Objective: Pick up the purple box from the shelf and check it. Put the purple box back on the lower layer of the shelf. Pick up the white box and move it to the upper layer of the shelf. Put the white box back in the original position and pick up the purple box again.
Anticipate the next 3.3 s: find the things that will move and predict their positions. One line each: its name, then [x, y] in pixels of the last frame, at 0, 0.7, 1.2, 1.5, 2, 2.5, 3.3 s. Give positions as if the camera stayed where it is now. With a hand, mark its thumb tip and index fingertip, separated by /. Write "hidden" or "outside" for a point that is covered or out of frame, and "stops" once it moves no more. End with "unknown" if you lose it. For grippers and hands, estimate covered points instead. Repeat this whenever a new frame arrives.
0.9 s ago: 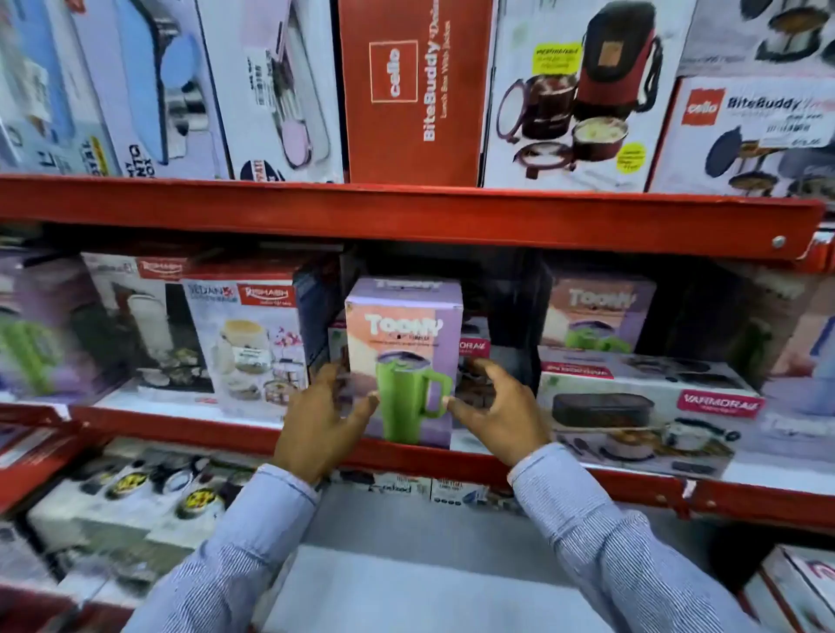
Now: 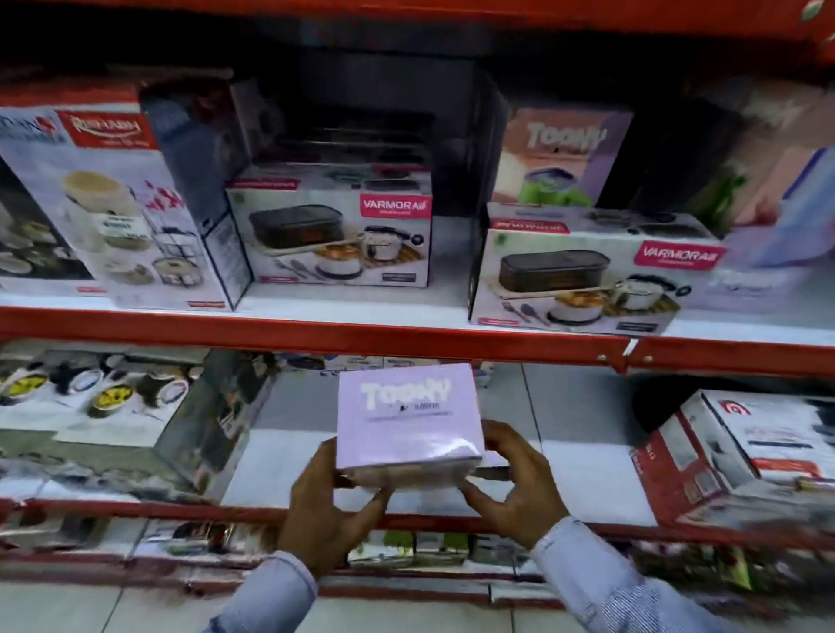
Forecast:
purple Toony mug box: [408, 428] [434, 445] [434, 445] [434, 445] [434, 445] [434, 445] [492, 411]
white Varmora lunch box carton: [590, 271] [590, 271] [594, 272] [476, 243] [320, 257] stops
left hand: [391, 486]/[369, 449] [373, 390]/[377, 374] [530, 289]/[485, 249] [391, 271]/[337, 217] [248, 280]/[201, 248] [277, 370]/[256, 344] [455, 467]/[424, 389]
right hand: [458, 476]/[464, 425] [553, 416]/[557, 395] [659, 299]/[683, 273] [572, 295]/[599, 258] [409, 302]/[427, 257] [491, 362]/[482, 338] [533, 454]/[541, 408]

